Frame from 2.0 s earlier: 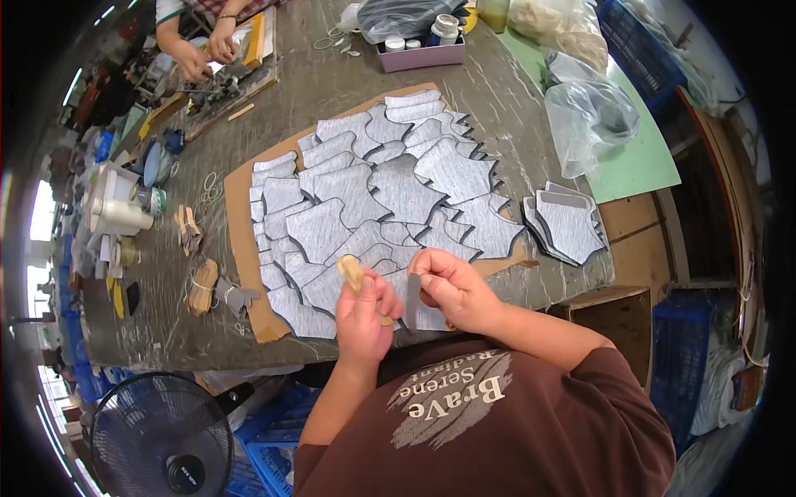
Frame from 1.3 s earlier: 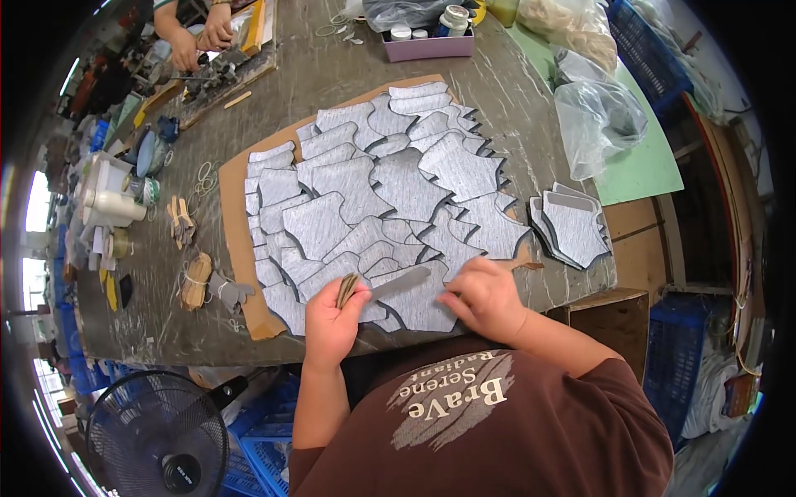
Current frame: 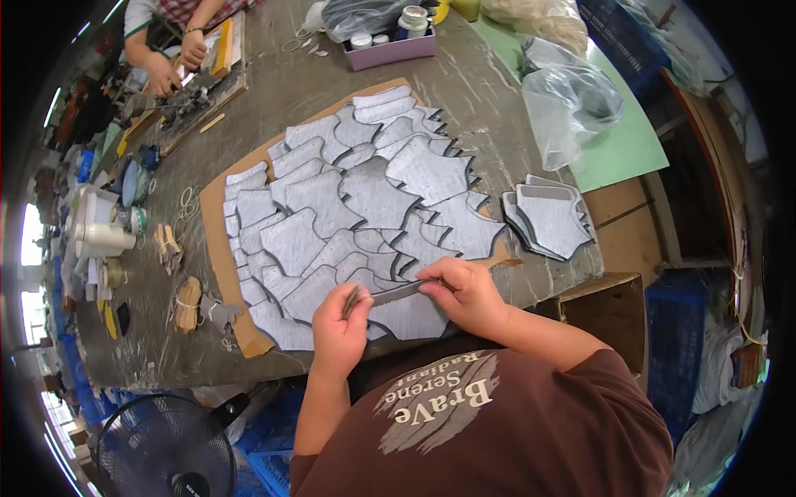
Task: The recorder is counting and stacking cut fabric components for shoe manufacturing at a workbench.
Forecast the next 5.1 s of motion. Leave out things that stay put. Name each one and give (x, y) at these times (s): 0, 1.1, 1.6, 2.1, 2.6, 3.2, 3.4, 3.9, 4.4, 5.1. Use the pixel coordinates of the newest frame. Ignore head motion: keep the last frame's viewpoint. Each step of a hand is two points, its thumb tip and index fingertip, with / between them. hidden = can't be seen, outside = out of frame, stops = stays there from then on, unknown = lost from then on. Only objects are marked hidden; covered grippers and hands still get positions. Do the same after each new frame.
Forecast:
bundle of tan-backed adhesive strips: (351, 302) (377, 294) (383, 293) (375, 327) (249, 326) (287, 315) (290, 317) (295, 316) (298, 334) (315, 311)
grey cut fabric piece: (408, 314) (546, 224) stops
grey cut fabric piece: (307, 294) (307, 294) (307, 294) (307, 294) (313, 308) (337, 322) (337, 322) (343, 323) (343, 323) (379, 309)
grey adhesive strip: (396, 294) (537, 196) stops
grey adhesive strip: hidden hidden hidden (385, 320) (292, 291) (331, 301) (333, 300) (330, 302) (329, 308) (381, 281)
left hand: (369, 304)/(364, 301) (382, 299)/(379, 279) (381, 303)/(389, 290) (399, 335)/(387, 316) (271, 315)/(265, 313) (301, 316)/(301, 315) (302, 317)/(302, 317) (305, 316)/(304, 320) (307, 329)/(300, 330) (334, 313)/(338, 303)
right hand: (422, 290)/(421, 278) (398, 299)/(402, 296) (397, 299)/(402, 304) (386, 319)/(385, 326) (346, 309)/(337, 292) (369, 315)/(356, 306) (368, 316)/(357, 306) (369, 312)/(358, 305) (363, 313)/(347, 289) (400, 267)/(406, 262)

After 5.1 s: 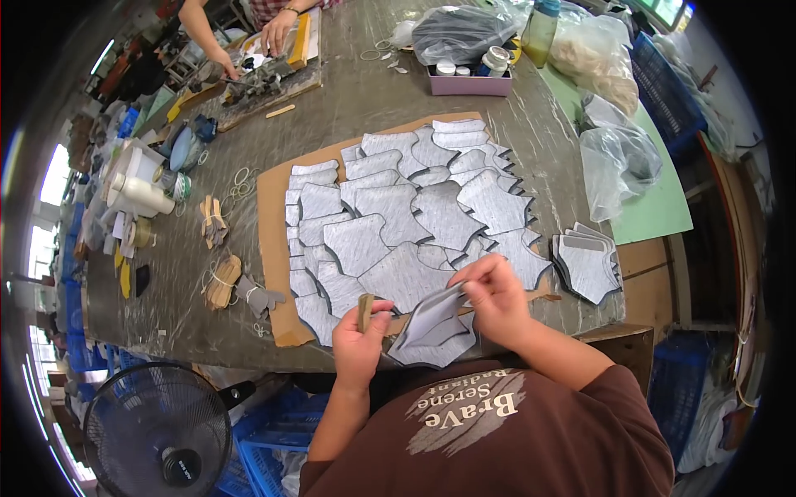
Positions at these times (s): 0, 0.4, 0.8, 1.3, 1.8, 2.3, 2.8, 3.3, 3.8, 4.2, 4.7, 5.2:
bundle of tan-backed adhesive strips: (364, 312) (436, 335) (425, 318) (379, 341) (388, 329) (412, 308) (432, 305) (419, 301) (426, 299) (417, 323) (344, 307) (383, 288)
grey cut fabric piece: (434, 319) (487, 299) (493, 272) (581, 267) stops
grey cut fabric piece: (438, 349) (438, 349) (457, 319) (428, 312) (431, 301) (455, 329) (455, 329) (455, 329) (455, 329) (455, 329) (446, 314) (438, 315)
grey adhesive strip: (440, 294) (490, 264) (536, 252) (579, 241) stops
grey adhesive strip: hidden hidden hidden hidden hidden hidden hidden hidden hidden (449, 353) (402, 295) (430, 293)
tan backing paper scraps: hidden (508, 307) (510, 306) hidden hidden hidden hidden hidden hidden hidden (482, 311) hidden
left hand: (383, 317)/(388, 309) (466, 354)/(456, 310) (445, 327)/(439, 330) (389, 338)/(388, 334) (377, 328)/(402, 317) (412, 328)/(420, 304) (424, 320)/(426, 291) (414, 314)/(419, 288) (420, 316)/(437, 293) (424, 324)/(412, 301) (368, 306)/(364, 306) (399, 296)/(397, 295)
right hand: (462, 285)/(469, 281) (507, 263)/(510, 263) (522, 254)/(522, 261) (604, 237)/(604, 233) (447, 354)/(439, 335) (440, 332)/(438, 325) (438, 315)/(439, 315) (428, 308)/(427, 312) (442, 301)/(440, 305) (433, 324)/(435, 332) (464, 308)/(469, 300) (460, 329)/(448, 314)

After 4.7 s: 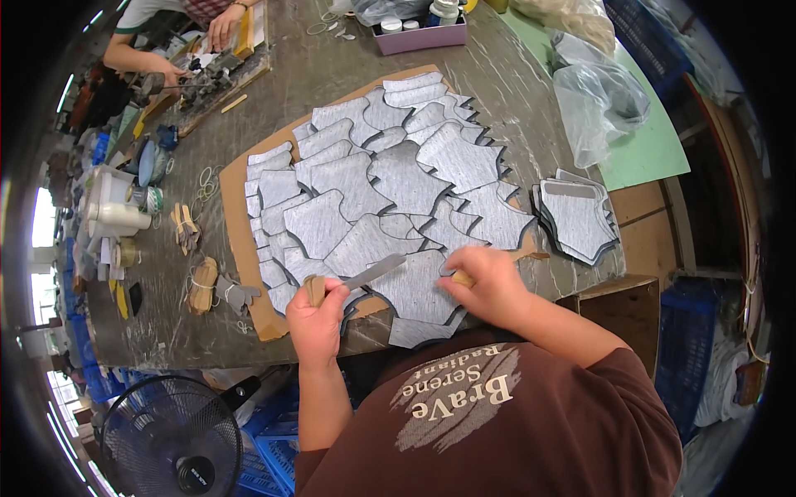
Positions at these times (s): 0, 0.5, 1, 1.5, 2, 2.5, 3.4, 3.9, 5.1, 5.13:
bundle of tan-backed adhesive strips: (316, 292) (355, 265) (362, 267) (333, 293) (380, 287) (409, 279) (377, 286) (330, 306) (356, 304) (357, 303)
grey cut fabric piece: (415, 288) (412, 289) (409, 291) (418, 301) (557, 223) (575, 217) stops
grey cut fabric piece: (418, 331) (418, 331) (418, 331) (418, 331) (418, 331) (418, 331) (418, 331) (418, 331) (419, 309) (420, 309)
grey adhesive strip: (374, 271) (405, 264) (405, 263) (405, 285) (560, 193) (569, 189) stops
grey adhesive strip: hidden hidden hidden hidden hidden hidden (432, 307) (391, 278) (403, 288) (403, 287)
tan backing paper scraps: (461, 278) hidden hidden hidden hidden hidden (457, 312) (513, 258) hidden hidden
left hand: (340, 287)/(336, 288) (373, 271)/(371, 271) (375, 271)/(371, 273) (369, 292)/(358, 287) (363, 288)/(393, 286) (409, 291)/(409, 269) (393, 290)/(395, 273) (360, 300)/(354, 300) (373, 305)/(372, 303) (373, 304)/(373, 303)
right hand: (441, 278)/(446, 269) (444, 299)/(428, 285) (442, 298)/(431, 284) (441, 276)/(437, 263) (590, 198)/(582, 185) (426, 284)/(424, 283) (431, 276)/(430, 288) (514, 218)/(518, 220) (445, 297)/(438, 287) (446, 298)/(438, 287)

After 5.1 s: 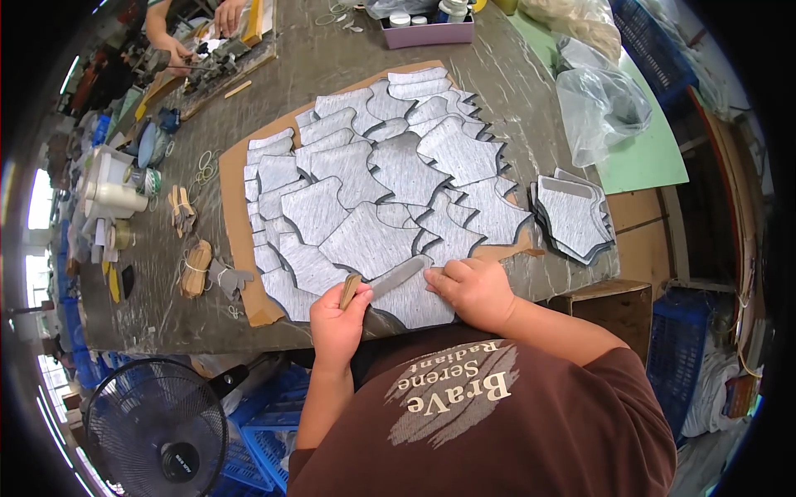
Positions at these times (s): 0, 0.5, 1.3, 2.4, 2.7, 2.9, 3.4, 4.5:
bundle of tan-backed adhesive strips: (350, 292) (342, 291) (352, 287) (382, 268) (401, 268) (402, 271) (389, 290) (331, 262)
grey cut fabric piece: (413, 298) (412, 297) (411, 298) (557, 218) (564, 219) stops
grey cut fabric piece with black reverse: (367, 241) (367, 241) (367, 241) (367, 241) (367, 241) (367, 241) (367, 241) (384, 281)
grey adhesive strip: (397, 277) (398, 278) (394, 275) (553, 189) stops
left hand: (366, 294)/(366, 292) (364, 295)/(363, 293) (366, 290)/(367, 291) (367, 278)/(390, 260) (397, 282)/(397, 254) (399, 284)/(399, 256) (403, 293)/(398, 279) (343, 266)/(343, 264)
right hand: (439, 290)/(432, 278) (441, 290)/(434, 279) (431, 287)/(432, 282) (572, 204)/(569, 190) (413, 278)/(412, 274) (411, 280)/(413, 281) (408, 282)/(412, 293) (417, 281)/(401, 271)

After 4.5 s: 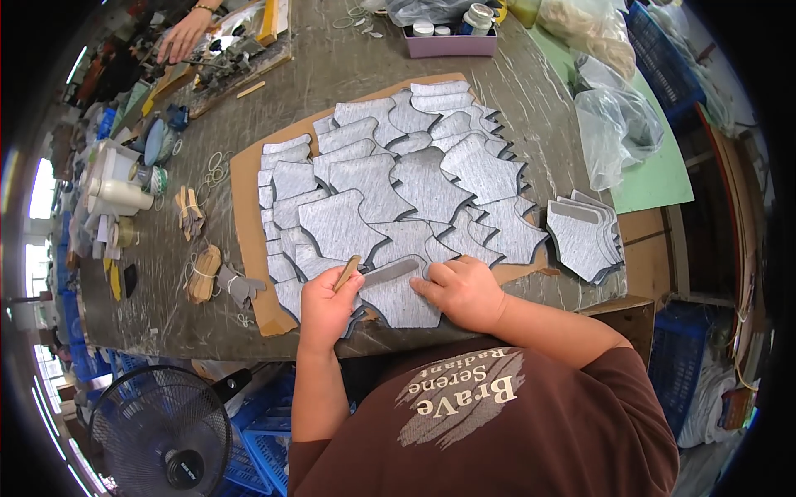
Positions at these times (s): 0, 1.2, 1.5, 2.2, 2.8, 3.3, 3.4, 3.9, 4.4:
bundle of tan-backed adhesive strips: (347, 273) (345, 289) (346, 271) (411, 260) (360, 233) (367, 224) (370, 230) (356, 272) (363, 277)
grey cut fabric piece with black reverse: (402, 296) (407, 297) (435, 266) (467, 234) (405, 277) (405, 261) (411, 254) (410, 257) (552, 238)
grey adhesive strip: (389, 272) (398, 276) (423, 237) (467, 198) hidden hidden hidden hidden hidden
tan backing paper scraps: hidden (443, 269) (491, 234) (514, 263) hidden hidden hidden hidden hidden
left hand: (359, 278)/(359, 275) (362, 289)/(358, 286) (369, 279)/(369, 262) (435, 274)/(431, 261) (373, 247)/(381, 243) (374, 244)/(396, 232) (360, 248)/(392, 245) (384, 291)/(381, 271) (346, 271)/(378, 263)
right hand: (434, 296)/(419, 286) (422, 279)/(423, 245) (457, 238)/(459, 237) (506, 215)/(508, 222) (457, 326)/(442, 322) (459, 312)/(448, 304) (460, 304)/(451, 294) (452, 307)/(441, 300) (577, 227)/(583, 214)

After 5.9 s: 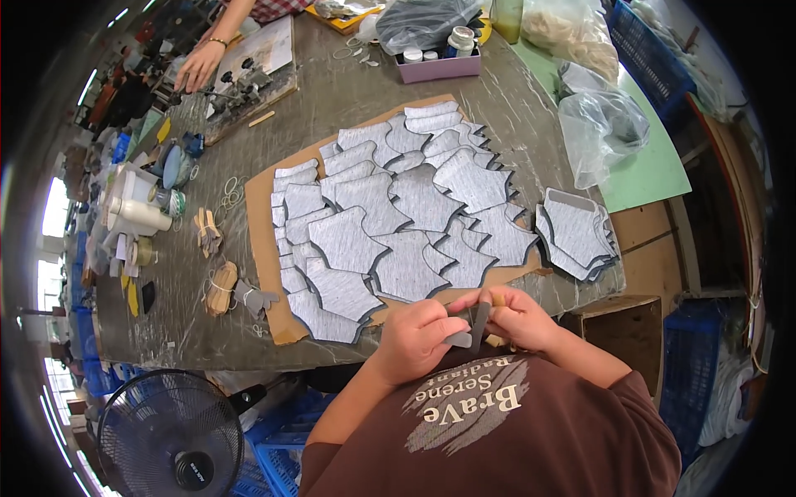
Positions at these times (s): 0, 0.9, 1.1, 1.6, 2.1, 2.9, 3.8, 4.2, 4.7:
bundle of tan-backed adhesive strips: (458, 338) (405, 316) (342, 299) (304, 314) (308, 321) (369, 281) (371, 278) (380, 279) (356, 301)
grey cut fabric piece: (345, 241) (345, 241) (345, 241) (345, 241) (325, 253) (413, 294) (416, 294) (416, 294) (437, 299)
grey adhesive strip: (479, 326) (446, 326) (386, 287) (334, 286) (328, 287) (408, 275) (410, 274) (412, 272) (429, 288)
tan backing paper scraps: (496, 321) (615, 354) hidden hidden hidden hidden hidden hidden hidden
left hand: (454, 333)/(467, 323) (412, 311)/(424, 302) (356, 300)/(367, 294) (314, 311)/(319, 310) (325, 315)/(321, 311) (378, 283)/(379, 281) (380, 282)/(380, 282) (382, 281)/(377, 280) (372, 298)/(374, 287)
right hand: (483, 318)/(472, 320) (614, 358)/(617, 344) (598, 343)/(597, 336) (395, 277)/(405, 259) (378, 250)/(381, 240) (447, 302)/(433, 292) (448, 303)/(433, 291) (450, 305)/(435, 291) (468, 275)/(467, 266)

